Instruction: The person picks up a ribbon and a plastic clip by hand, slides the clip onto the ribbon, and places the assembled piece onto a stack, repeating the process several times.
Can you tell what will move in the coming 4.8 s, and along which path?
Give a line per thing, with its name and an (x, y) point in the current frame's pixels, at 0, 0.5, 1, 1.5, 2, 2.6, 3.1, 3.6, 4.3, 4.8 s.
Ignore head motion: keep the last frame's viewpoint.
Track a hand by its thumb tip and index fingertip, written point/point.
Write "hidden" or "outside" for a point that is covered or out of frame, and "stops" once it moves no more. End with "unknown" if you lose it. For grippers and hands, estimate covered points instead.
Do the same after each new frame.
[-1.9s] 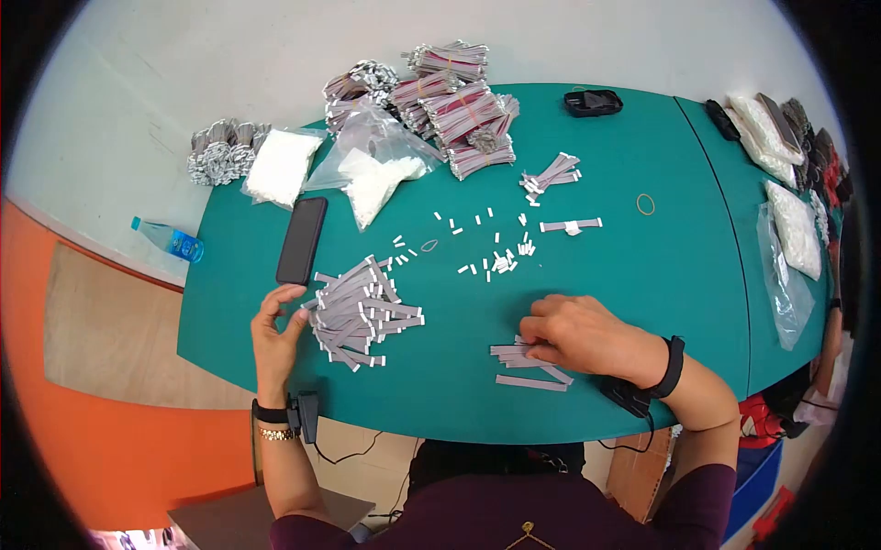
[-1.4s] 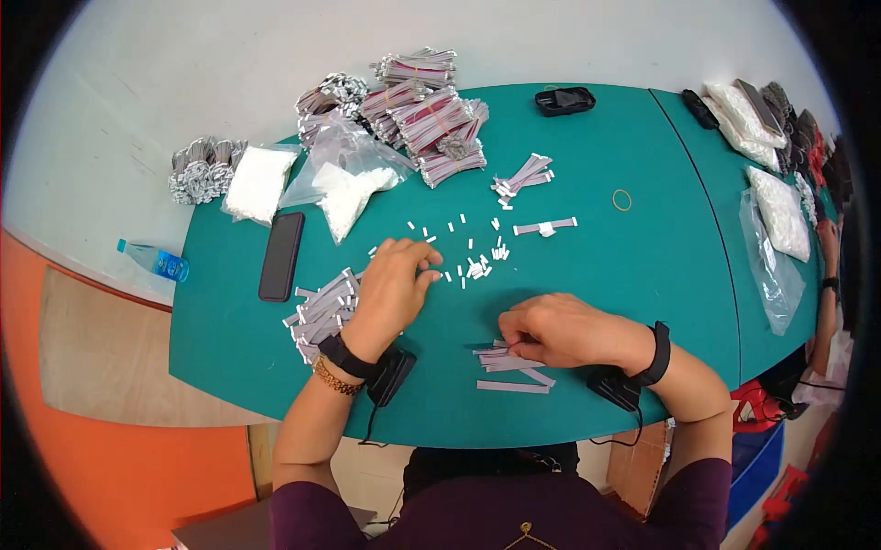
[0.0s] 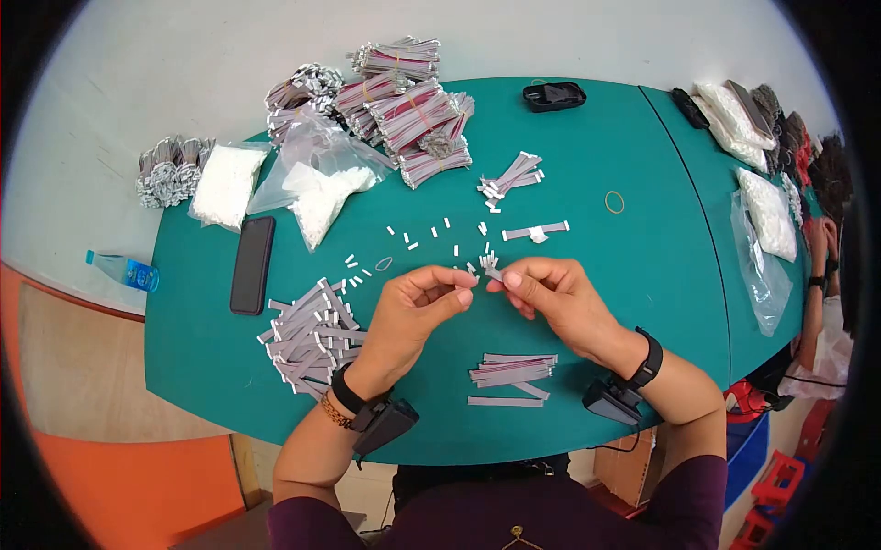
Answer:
grey ribbon cable: (504, 279) (490, 299) (493, 304) (496, 292) (491, 302) (488, 308) stops
small white plastic clip: hidden hidden hidden hidden (470, 290) (479, 300) (480, 303) stops
left hand: (468, 297)/(472, 283) (473, 299)/(475, 290) (479, 304)/(482, 299) (469, 293)/(479, 286) (463, 295)/(475, 282) (470, 304)/(481, 294) stops
right hand: (509, 276)/(494, 293) (495, 301)/(486, 313) (493, 310)/(485, 318) (500, 298)/(494, 309) (496, 307)/(491, 318) (494, 317)/(498, 329) stops

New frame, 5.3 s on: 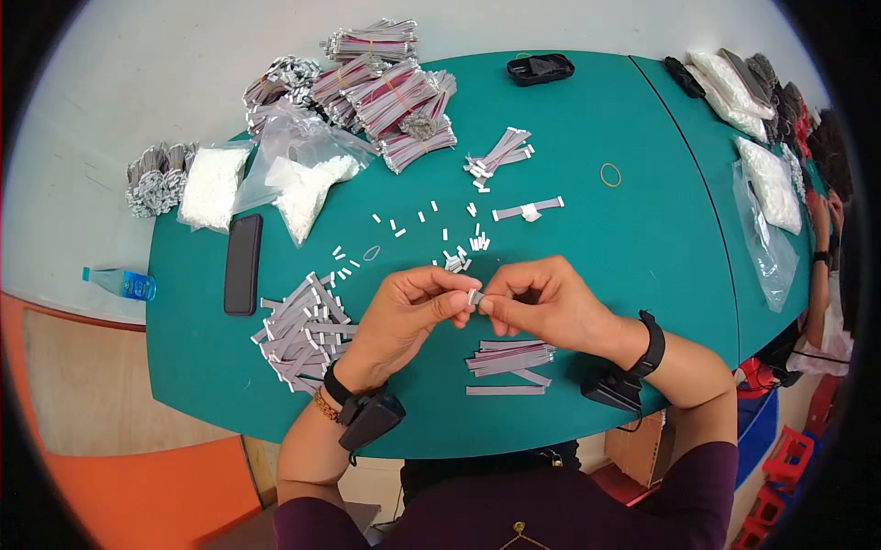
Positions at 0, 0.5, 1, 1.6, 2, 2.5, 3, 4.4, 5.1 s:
grey ribbon cable: (480, 298) (483, 301) (484, 301) (480, 302) (482, 302) (496, 263) (515, 262) (498, 302) (484, 299)
small white plastic clip: (471, 297) (476, 300) (479, 300) (475, 299) (475, 299) (541, 247) (520, 214) (521, 328) hidden
left hand: (462, 298)/(475, 284) (470, 302)/(477, 290) (473, 307)/(479, 293) (467, 304)/(476, 289) (468, 306)/(476, 290) (455, 286)/(451, 274) (440, 282)/(442, 264) (456, 286)/(461, 271) (468, 294)/(470, 287)
right hand: (487, 304)/(491, 319) (489, 306)/(500, 325) (490, 306)/(509, 326) (485, 306)/(495, 326) (486, 305)/(489, 324) (501, 259)/(501, 268) (517, 235)/(507, 237) (487, 284)/(483, 298) (483, 303)/(480, 309)

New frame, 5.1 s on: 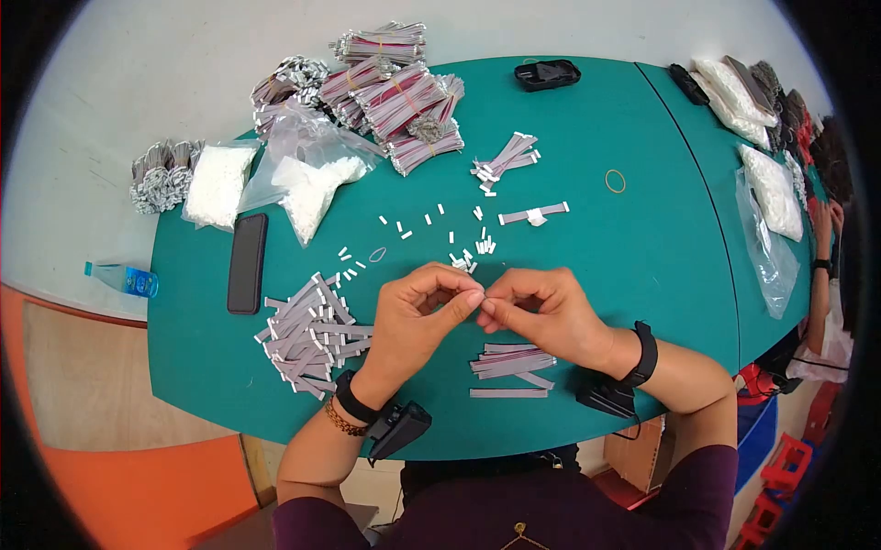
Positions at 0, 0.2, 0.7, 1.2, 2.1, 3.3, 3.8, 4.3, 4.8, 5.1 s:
small white plastic clip: hidden hidden hidden (468, 286) (464, 286) (469, 293) (475, 299) (475, 302) stops
left hand: (475, 297)/(477, 289) (475, 296)/(477, 290) (458, 286)/(467, 268) (466, 293)/(468, 278) (459, 286)/(456, 284) (461, 288)/(472, 282) (466, 294)/(478, 288) (468, 295)/(480, 292) (470, 299)/(478, 293) (474, 300)/(483, 294)
right hand: (489, 305)/(486, 311) (489, 305)/(484, 308) (497, 288)/(491, 297) (493, 294)/(489, 309) unknown

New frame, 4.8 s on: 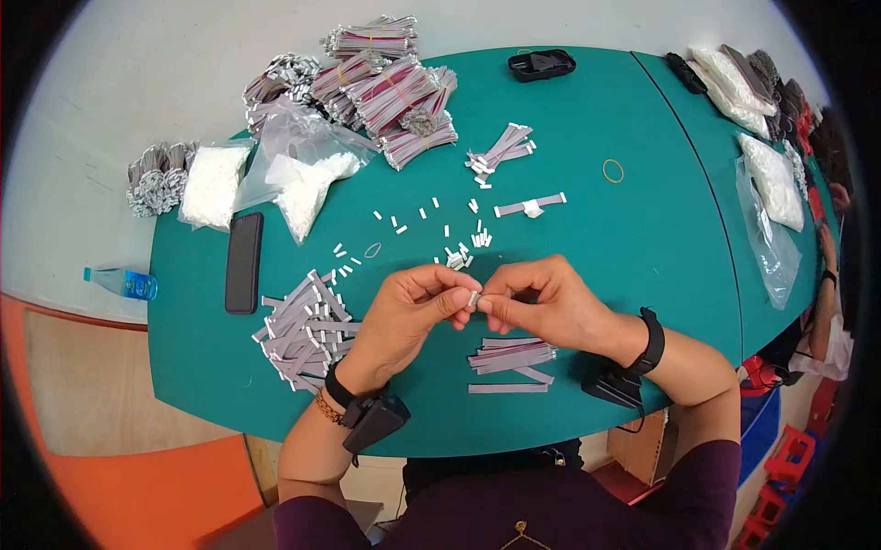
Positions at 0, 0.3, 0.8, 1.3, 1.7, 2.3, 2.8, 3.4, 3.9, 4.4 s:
grey ribbon cable: (479, 300) (482, 301) (484, 298) (482, 302) (481, 306) (485, 297) (500, 312) (278, 351) (280, 341) hidden
small white plastic clip: (472, 298) (475, 299) (479, 295) (476, 299) (475, 303) (458, 287) (454, 287) (246, 357) hidden hidden
left hand: (465, 294)/(473, 288) (469, 295)/(479, 289) (473, 302)/(480, 285) (468, 309)/(477, 289) (468, 310)/(479, 293) (454, 294)/(456, 276) (443, 294)/(448, 270) (254, 364)/(247, 352) (274, 367)/(268, 349) (459, 313)/(467, 289)
right hand: (486, 302)/(489, 316) (486, 301)/(495, 320) (487, 301)/(496, 320) (486, 302)/(495, 323) (486, 306)/(494, 326) (488, 296)/(488, 315) (496, 291)/(493, 319) (512, 375)/(512, 361) (512, 371)/(515, 363) (509, 364)/(513, 358)

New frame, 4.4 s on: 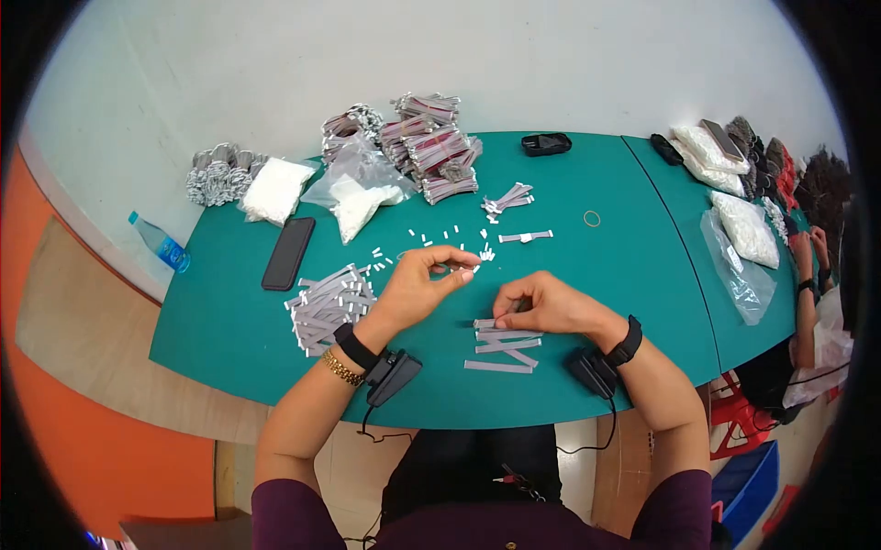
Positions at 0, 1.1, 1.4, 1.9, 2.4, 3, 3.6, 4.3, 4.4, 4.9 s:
grey ribbon cable: (496, 324) (491, 307) (493, 315) (491, 300) (501, 302) (493, 306) (490, 293) (489, 293) (489, 293) (501, 280)
grey ribbon cable: hidden (493, 306) (495, 313) (492, 297) (495, 286) (506, 322) hidden hidden hidden hidden
left hand: (468, 277)/(475, 264) (479, 303)/(484, 287) (481, 308)/(492, 289) (483, 307)/(488, 285) (478, 300)/(482, 279) (476, 300)/(481, 288) (482, 300)/(484, 284) (481, 287)/(481, 286) (480, 287)/(480, 288) (465, 253)/(468, 256)
right hand: (501, 326)/(505, 322) (497, 308)/(507, 308) (502, 312)/(503, 311) (498, 300)/(502, 302) (505, 286)/(510, 292) (502, 288)/(497, 303) (494, 292)/(491, 304) (491, 296)/(487, 305) (490, 295)/(485, 304) (503, 281)/(501, 292)

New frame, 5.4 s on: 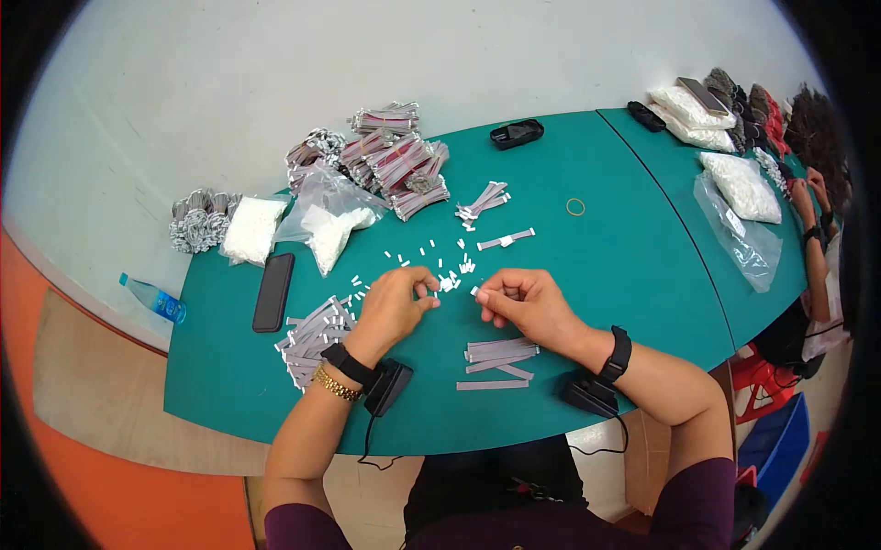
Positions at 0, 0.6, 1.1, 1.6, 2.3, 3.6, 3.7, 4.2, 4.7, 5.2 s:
grey ribbon cable: (480, 293) (475, 300) (466, 318) stops
small white plastic clip: (435, 294) (456, 297) (459, 316) stops
left hand: (434, 303)/(430, 288) (453, 306)/(455, 291) (455, 326)/(455, 307) stops
right hand: (482, 295)/(481, 304) (480, 302)/(480, 312) (471, 320)/(472, 330) stops

